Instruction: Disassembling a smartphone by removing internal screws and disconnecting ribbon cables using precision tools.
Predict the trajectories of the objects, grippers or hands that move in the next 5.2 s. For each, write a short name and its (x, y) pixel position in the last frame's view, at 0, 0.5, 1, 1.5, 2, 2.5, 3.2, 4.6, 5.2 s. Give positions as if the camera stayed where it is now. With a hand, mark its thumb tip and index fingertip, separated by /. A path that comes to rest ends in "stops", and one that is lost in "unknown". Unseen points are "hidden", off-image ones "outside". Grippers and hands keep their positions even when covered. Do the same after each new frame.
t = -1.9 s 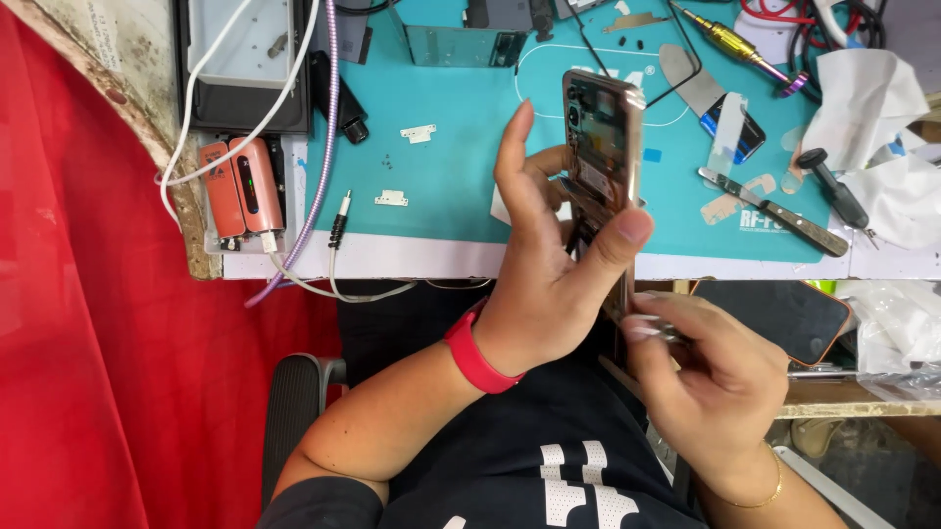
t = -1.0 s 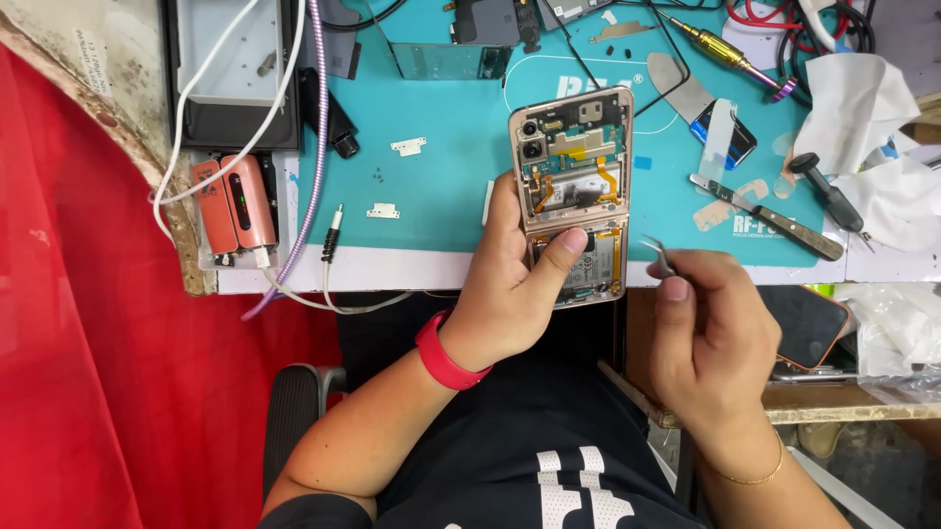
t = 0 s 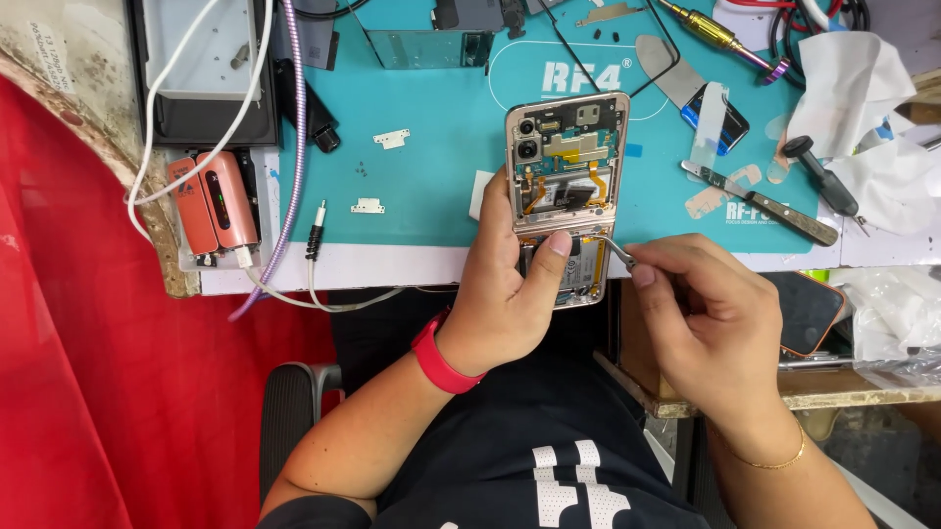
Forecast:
opened rose-gold flip phone: (566, 204) (559, 209) (553, 208) (558, 211) (555, 212) (555, 211) (567, 216) (570, 224) (568, 224)
black ribbon cable: (578, 195) (568, 203) (561, 211) (567, 206) (565, 206) (564, 204) hidden (577, 222) (575, 223)
left hand: (563, 232)/(533, 154) (581, 236)/(539, 165) (572, 240)/(532, 167) (578, 241)/(533, 169) (567, 239)/(526, 166) (576, 243)/(529, 165) (565, 260)/(534, 180) (557, 238)/(549, 184) (551, 239)/(553, 186)
right hand: (644, 265)/(630, 262) (659, 269)/(643, 260) (646, 271)/(630, 259) (647, 269)/(636, 264) (647, 266)/(637, 261) (645, 269)/(648, 259) (606, 241)/(606, 241) (656, 261)/(643, 256) (642, 257)/(630, 257)

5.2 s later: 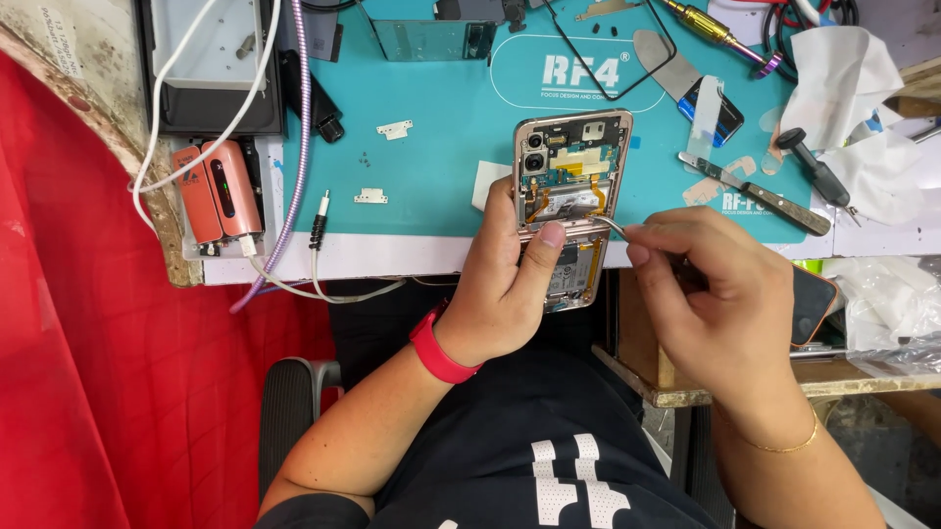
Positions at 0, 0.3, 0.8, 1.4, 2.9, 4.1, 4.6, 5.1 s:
opened rose-gold flip phone: (569, 212) (562, 213) (564, 226) (575, 225) (575, 227) (582, 223) (627, 247) (581, 233)
curved metal tweezers: (620, 232) (617, 232) (671, 254) (623, 237) (630, 243) (675, 298) (742, 265) (650, 307)
left hand: (553, 225)/(555, 174) (573, 227)/(551, 176) (579, 230)/(549, 180) (570, 248)/(552, 187) (550, 229)/(555, 171) (556, 228)/(560, 165) (585, 275)/(598, 218) (555, 228)/(544, 140)
right hand: (641, 244)/(630, 244) (634, 243)/(625, 243) (634, 251)/(656, 246) (614, 232)/(615, 230) (653, 249)/(649, 242) (648, 289)/(656, 292) (685, 234)/(711, 223) (619, 295)/(624, 277)

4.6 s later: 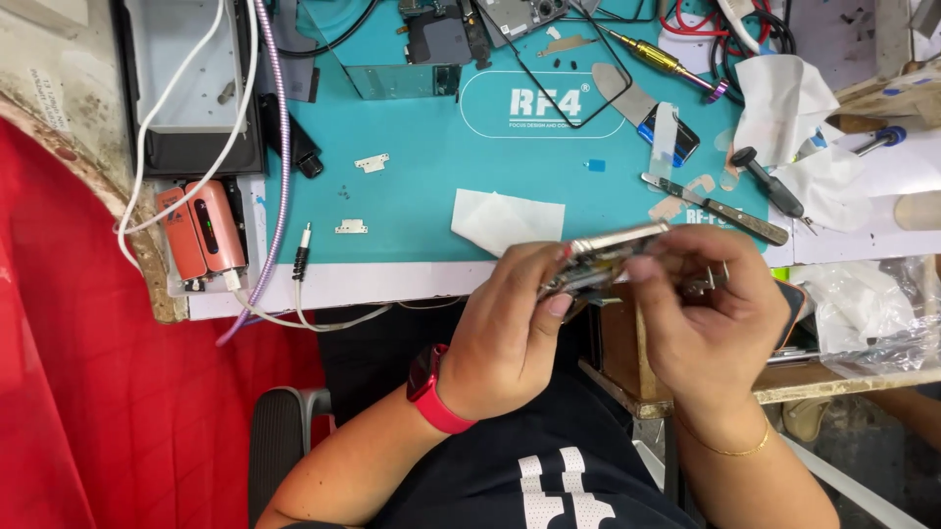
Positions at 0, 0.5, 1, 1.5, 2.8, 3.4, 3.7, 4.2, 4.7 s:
opened rose-gold flip phone: (595, 267) (551, 256) (527, 279) (544, 281) (494, 251) (492, 248) stops
curved metal tweezers: (703, 279) (622, 323) (606, 320) (585, 309) (527, 293) (517, 284) (519, 277) stops
left hand: (556, 296)/(566, 241) (522, 254)/(511, 172) (478, 263)/(561, 205) (480, 268)/(540, 173) (413, 265)/(490, 190) (414, 265)/(487, 191) (415, 261)/(488, 188) (418, 264)/(493, 195) (420, 260)/(460, 175)
right hand: (649, 252)/(672, 242) (592, 313)/(597, 295) (616, 348)/(618, 329) (602, 319)/(597, 309) (545, 304)/(537, 286) (542, 294)/(534, 271) stops

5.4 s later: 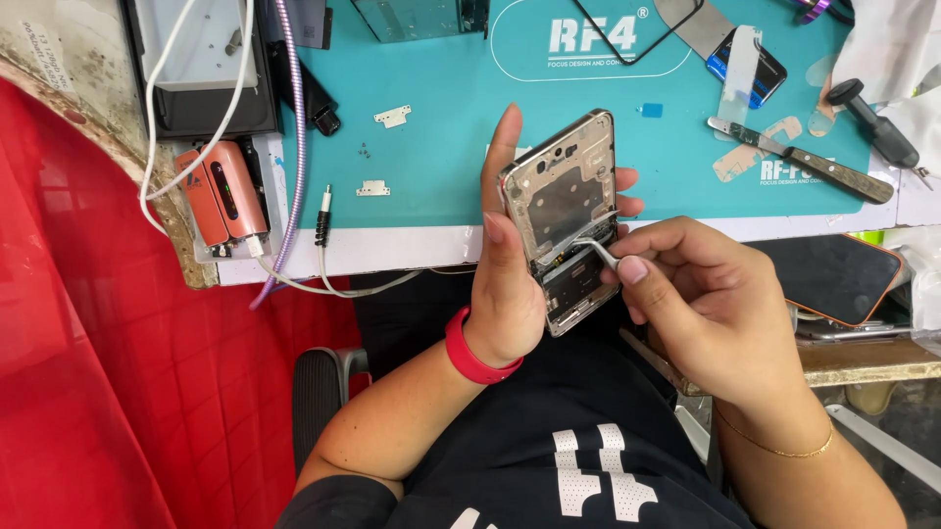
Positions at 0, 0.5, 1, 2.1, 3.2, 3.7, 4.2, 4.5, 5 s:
opened rose-gold flip phone: (569, 232) (634, 235) (717, 300) (651, 236) (630, 241) (621, 250) (633, 243) (644, 264) (624, 252)
curved metal tweezers: (609, 260) (645, 291) (694, 364) (647, 304) (635, 297) (629, 299) (694, 285) (673, 268) (643, 317)
black ribbon cable: hidden (575, 240) hidden (616, 236) hidden hidden hidden hidden (620, 319)
left hand: (492, 223)/(518, 112) (597, 294)/(568, 147) (708, 408)/(687, 341) (597, 307)/(601, 271) (594, 294)/(581, 255) (590, 284)/(580, 253) (591, 302)/(575, 267) (616, 321)/(594, 282) (575, 261)/(559, 233)
right hand: (626, 263)/(617, 259) (648, 279)/(642, 284) (694, 295)/(690, 229) (662, 298)/(655, 303) (647, 294)/(637, 295) (641, 295)/(630, 298) (687, 298)/(651, 279) (635, 294)/(637, 295) (642, 292)/(627, 280)

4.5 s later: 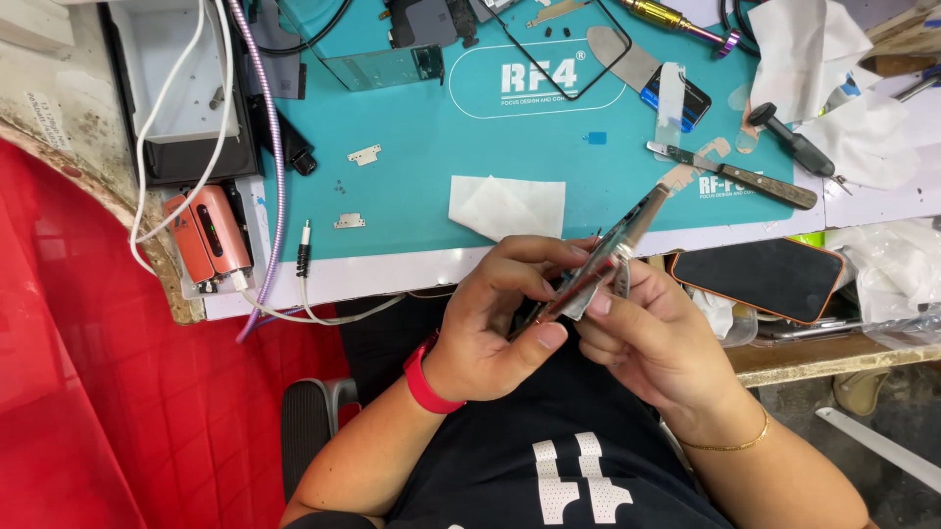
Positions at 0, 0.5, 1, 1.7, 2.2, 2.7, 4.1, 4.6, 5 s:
opened rose-gold flip phone: (593, 273) (575, 264) (562, 252) (574, 250) (570, 253) (567, 253) (513, 270) (527, 325) (502, 314)
curved metal tweezers: (622, 276) (598, 323) (586, 328) (603, 308) (605, 329) (610, 351) (593, 314) (611, 330) (633, 326)
black ribbon cable: hidden (578, 326) (549, 314) (571, 307) (567, 311) (561, 309) (570, 330) (562, 332) (591, 329)
left hand: (566, 325)/(546, 292) (531, 275)/(516, 251) (541, 279)/(516, 216) (548, 281)/(547, 240) (546, 280)/(541, 239) (543, 283)/(537, 238) (537, 350)/(542, 216) (548, 400)/(568, 268) (528, 391)/(543, 264)
right hand: (591, 302)/(593, 304) (596, 299)/(580, 290) (569, 305)/(560, 300) (588, 264)/(572, 275) (579, 277)/(562, 288) (582, 303)/(573, 306) (601, 356)/(600, 312) (564, 353)/(580, 359) (589, 348)/(605, 363)

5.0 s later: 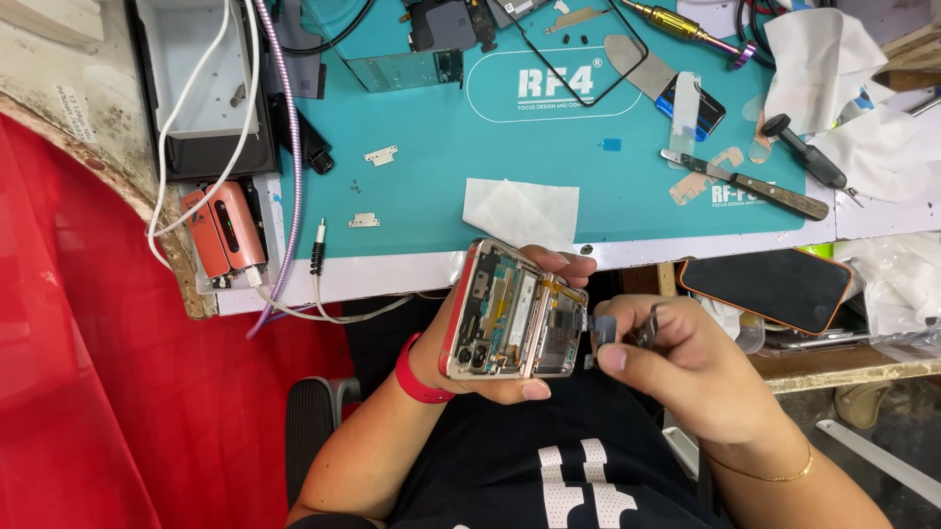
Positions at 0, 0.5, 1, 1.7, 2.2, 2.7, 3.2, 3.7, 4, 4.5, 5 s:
opened rose-gold flip phone: (518, 314) (541, 371) (548, 390) (560, 396) (574, 401) (659, 376) (669, 368) (661, 375) (656, 373) (652, 371) (630, 381)
curved metal tweezers: (645, 331) (643, 322) (636, 327) (624, 306) (628, 318) (644, 288) (654, 281) (652, 284) (647, 290) (648, 293) (654, 297)
black ribbon cable: (603, 332) (624, 384) (588, 337) (593, 341) hidden hidden hidden hidden hidden hidden hidden
left hand: (542, 391)/(559, 266) (570, 419)/(587, 300) (581, 405)/(588, 303) (594, 409)/(602, 311) (596, 404)/(606, 316) (631, 379)/(596, 328) (636, 381)/(584, 358) (632, 400)/(588, 349) (629, 398)/(586, 346) (622, 411)/(589, 335) (614, 434)/(585, 340)
right hand: (601, 351)/(617, 366) (599, 338)/(610, 352) (589, 351)/(574, 320) (592, 326)/(573, 312) (590, 340)/(582, 328) (625, 341)/(613, 307) (646, 322)/(625, 297) (650, 340)/(619, 303) (641, 336)/(616, 305) (657, 340)/(611, 303) (612, 372)/(606, 334)

